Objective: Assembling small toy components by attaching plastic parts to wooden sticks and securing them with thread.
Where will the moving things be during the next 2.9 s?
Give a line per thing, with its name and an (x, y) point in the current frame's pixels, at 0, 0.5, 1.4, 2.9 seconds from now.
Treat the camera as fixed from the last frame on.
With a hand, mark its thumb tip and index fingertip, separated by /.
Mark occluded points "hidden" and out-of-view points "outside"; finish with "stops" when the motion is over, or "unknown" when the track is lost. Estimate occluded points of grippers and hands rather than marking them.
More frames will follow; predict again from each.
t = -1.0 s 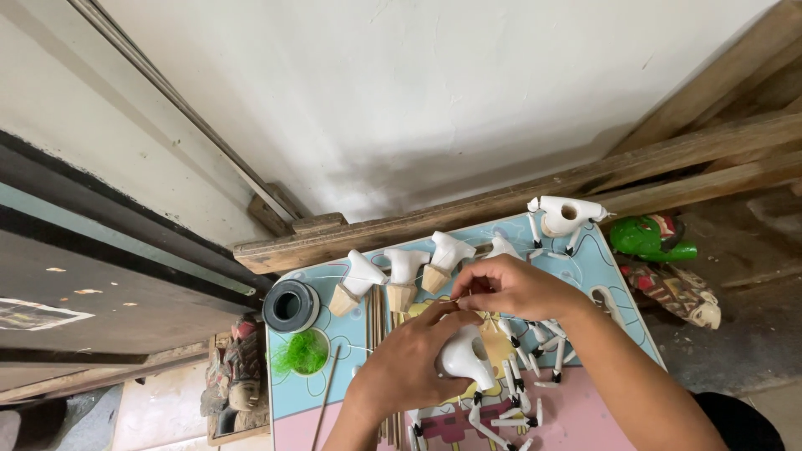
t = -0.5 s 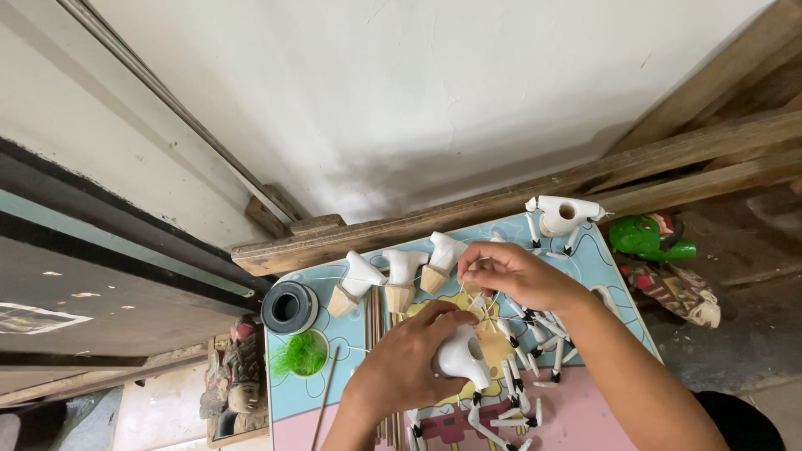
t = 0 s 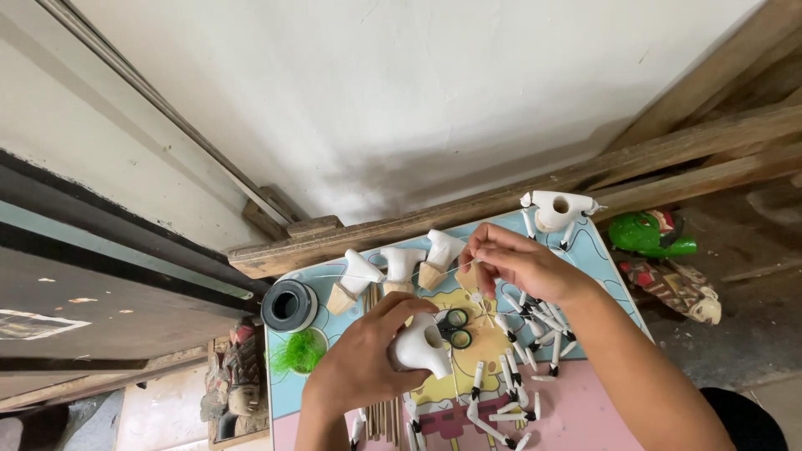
white hollow toy torso: (421, 345) (405, 349) (417, 382) (380, 380)
thin translucent thread: (451, 269) (454, 273) (436, 297) (431, 312)
left hand: (421, 373)/(437, 314) (404, 373)/(424, 311) (414, 408)/(448, 346) (409, 414)/(407, 333)
right hand: (480, 252)/(476, 258) (465, 283)/(463, 272) (465, 292)/(452, 291) (451, 331)/(438, 338)

